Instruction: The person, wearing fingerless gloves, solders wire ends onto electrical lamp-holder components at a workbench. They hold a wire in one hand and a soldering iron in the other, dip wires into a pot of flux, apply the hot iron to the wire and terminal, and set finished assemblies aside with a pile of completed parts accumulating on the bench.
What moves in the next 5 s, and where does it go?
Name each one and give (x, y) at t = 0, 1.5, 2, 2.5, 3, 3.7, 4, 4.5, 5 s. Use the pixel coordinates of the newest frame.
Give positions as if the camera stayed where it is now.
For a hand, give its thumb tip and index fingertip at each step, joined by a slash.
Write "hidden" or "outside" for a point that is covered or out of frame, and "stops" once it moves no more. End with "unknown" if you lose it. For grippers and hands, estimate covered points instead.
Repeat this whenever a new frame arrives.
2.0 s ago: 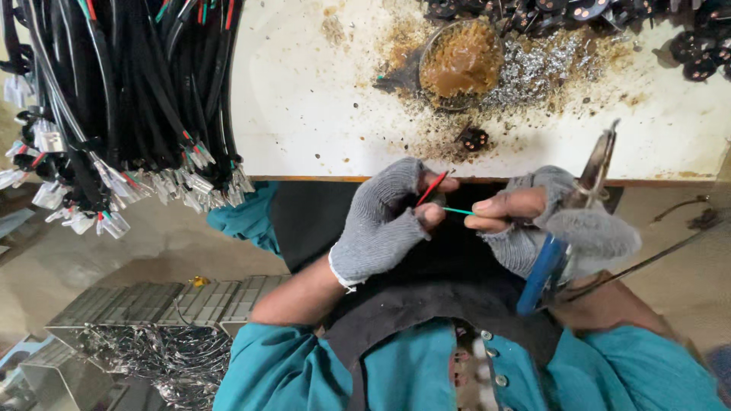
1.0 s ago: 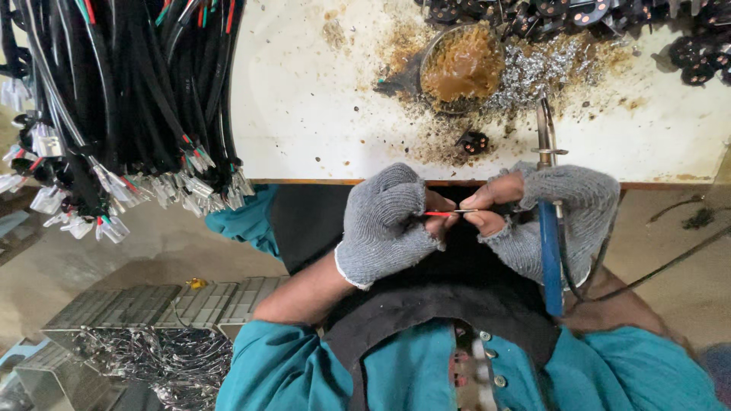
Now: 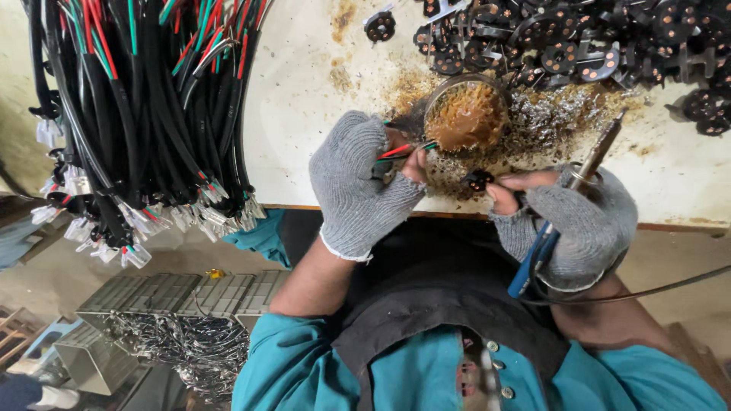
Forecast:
blue-handled soldering iron: (563, 208) (535, 264) (528, 264) (518, 257) (530, 261) (524, 265) (516, 262) (519, 260) (528, 251)
black cable with red and green wires: (394, 153) (447, 198) (452, 197) (456, 197) stops
left hand: (419, 151)/(400, 151) (452, 212)/(439, 192) (454, 214)/(448, 189) (458, 213)/(449, 189) stops
right hand: (492, 187)/(519, 198) (500, 258)/(511, 233) (502, 254)/(503, 238) (502, 257)/(496, 239) (501, 249)/(501, 231) (505, 252)/(503, 239) (497, 258)/(504, 254) (497, 257)/(496, 246) (493, 237)/(501, 221)

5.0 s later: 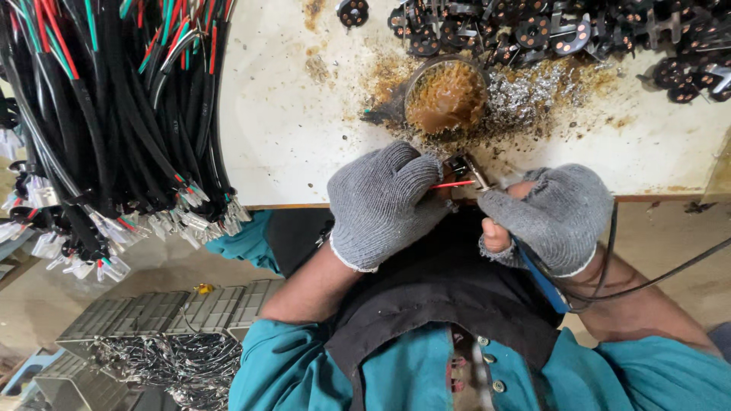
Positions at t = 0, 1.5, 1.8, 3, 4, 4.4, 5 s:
blue-handled soldering iron: (514, 234) (569, 216) (587, 217) (538, 207) (562, 200) (565, 198) (566, 189)
black cable with red and green wires: (443, 185) (403, 216) (412, 212) (435, 207) (364, 123) stops
round black terminal plate: (459, 166) (426, 178) (414, 163) (422, 150) (355, 41) (361, 44) (365, 41)
left hand: (444, 199)/(438, 177) (398, 231)/(397, 217) (419, 225)/(412, 217) (447, 218)/(437, 208) (392, 128)/(368, 126) (394, 128)/(371, 123) (395, 121)/(377, 121)
right hand: (479, 223)/(485, 206) (513, 215)/(515, 210) (489, 195)/(497, 179) (469, 214)/(511, 182) (488, 199)/(491, 185) (490, 193)/(504, 178) (492, 172)/(518, 174)

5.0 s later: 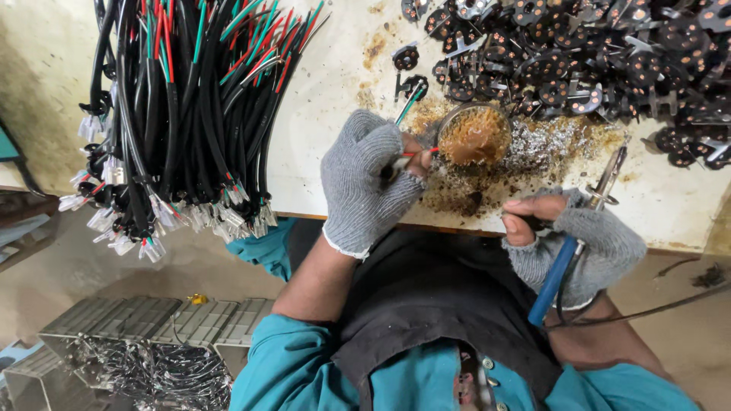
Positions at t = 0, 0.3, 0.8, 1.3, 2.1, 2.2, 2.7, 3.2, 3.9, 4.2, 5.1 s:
blue-handled soldering iron: (577, 234) (576, 236) (568, 247) (520, 237) (515, 236) (515, 235) (522, 276) (508, 281) (519, 281) (513, 282) (512, 281)
black cable with red and green wires: (402, 156) (382, 202) (475, 233) (443, 211) (451, 207) (450, 206) (454, 202) stops
round black terminal plate: (413, 87) (391, 135) (508, 218) (467, 203) (461, 202) (461, 202) (467, 202) stops
left hand: (427, 155)/(412, 153) (418, 197)/(398, 203) (465, 285)/(456, 267) (436, 234)/(435, 213) (449, 221)/(436, 209) (449, 221)/(437, 210) (453, 216)/(439, 213) (456, 215)/(442, 220) (454, 216)/(444, 217) (456, 215)/(443, 220) (453, 224)/(444, 219)
right hand: (509, 211)/(533, 216) (505, 216)/(540, 215) (490, 228)/(506, 214) (472, 220)/(484, 217) (490, 221)/(483, 207) (491, 222)/(483, 206) (482, 280)/(495, 241) (487, 278)/(486, 255) (490, 275)/(494, 256) (489, 270)/(493, 257) (487, 267)/(489, 256)

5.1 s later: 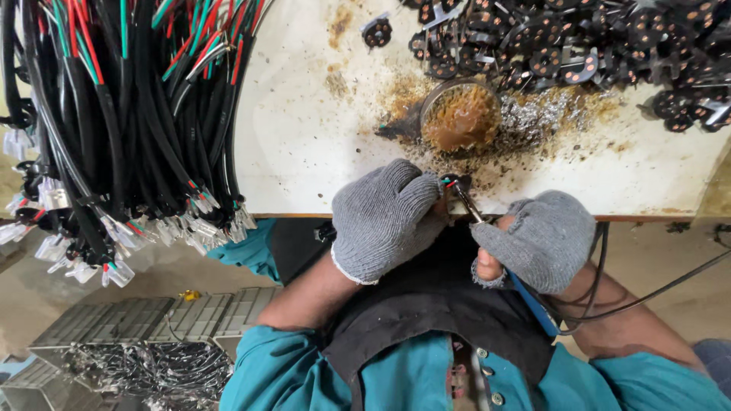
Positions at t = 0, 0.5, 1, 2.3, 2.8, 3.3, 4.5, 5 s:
blue-handled soldering iron: (504, 258) (514, 260) (548, 230) (521, 214) (513, 209) (572, 206) outside outside
black cable with red and green wires: (445, 185) (446, 185) (444, 184) (443, 180) (403, 201) hidden hidden hidden
round black terminal plate: hidden hidden hidden hidden hidden hidden (659, 92) (711, 72)
left hand: (440, 207)/(431, 203) (444, 203)/(432, 204) (442, 202)/(435, 198) (447, 199)/(432, 194) (404, 220)/(400, 192) (568, 129)/outside (459, 227)/(449, 215) (451, 221)/(452, 210)
right hand: (477, 246)/(479, 235) (481, 246)/(483, 235) (511, 226)/(533, 213) (474, 195)/(485, 191) (467, 188)/(463, 175) (489, 189)/(511, 181) (686, 83)/outside (684, 54)/outside

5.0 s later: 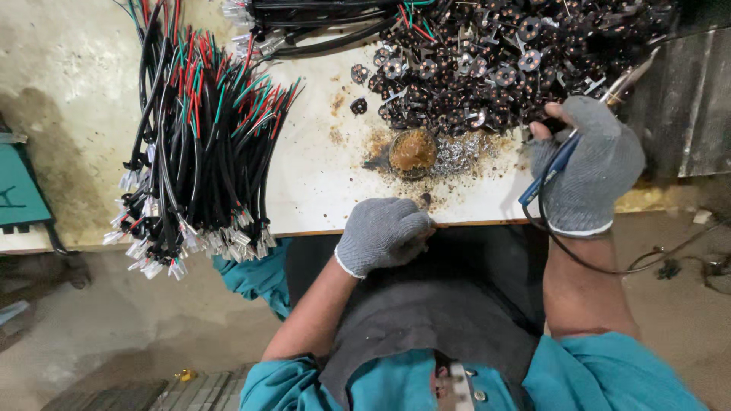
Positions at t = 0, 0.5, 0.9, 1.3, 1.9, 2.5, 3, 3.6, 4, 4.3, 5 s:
blue-handled soldering iron: (585, 128) (547, 196) (486, 211) (489, 224) (500, 244) (496, 257) (496, 232) (458, 250) (496, 225) stops
round black terminal plate: (551, 123) (473, 195) (429, 223) (427, 223) (429, 231) (430, 234) (429, 233) (393, 235) (413, 232) (414, 226) (397, 203)
left hand: (425, 241)/(424, 231) (424, 234)/(420, 223) (420, 241)/(417, 225) (419, 237)/(415, 219) (427, 250)/(417, 225) (419, 245)/(417, 228) (418, 252)/(422, 235) (390, 243)/(390, 231) (408, 248)/(409, 225) (406, 239)/(403, 224) (406, 213)/(401, 202)
right hand: (539, 116)/(574, 104) (486, 187)/(515, 166) (434, 222)/(448, 216) (432, 232)/(444, 215) (439, 245)/(446, 230) (445, 233)/(443, 240) (438, 239)/(447, 230) (440, 236)/(428, 226) (455, 210)/(460, 209) (453, 205)/(461, 208) (451, 216)/(453, 207)

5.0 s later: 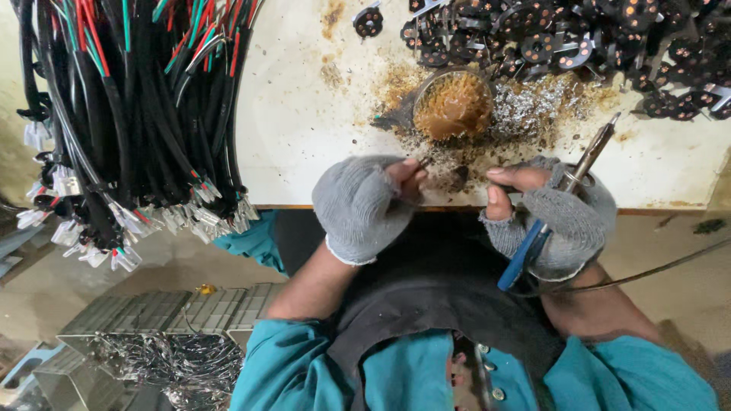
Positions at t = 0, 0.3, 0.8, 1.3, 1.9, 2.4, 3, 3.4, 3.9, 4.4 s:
blue-handled soldering iron: (554, 205) (557, 206) (541, 201) (524, 197) (558, 215) (529, 232) (553, 230) (558, 229) (560, 234) (551, 233)
round black terminal plate: (420, 167) (449, 172) (460, 181) stops
black cable with red and green wires: hidden hidden hidden hidden (385, 216) (451, 224) (434, 228) (444, 225) (441, 219) (439, 225)
left hand: (430, 180)/(427, 167) (440, 189)/(438, 171) (440, 213)/(436, 201) (294, 180)/(276, 182) (312, 216)/(297, 216) (446, 244)/(447, 208) (440, 239)/(433, 225) (444, 227)/(442, 236) (444, 223)/(438, 218) (438, 238)/(436, 224)
right hand: (494, 187)/(499, 176) (495, 182)/(499, 173) (471, 190)/(495, 190) (453, 186)/(484, 189) (488, 213)/(510, 199) (458, 231)/(456, 221) (463, 233)/(479, 218) (467, 235)/(484, 221) (467, 234)/(485, 223) (461, 238)/(477, 225)

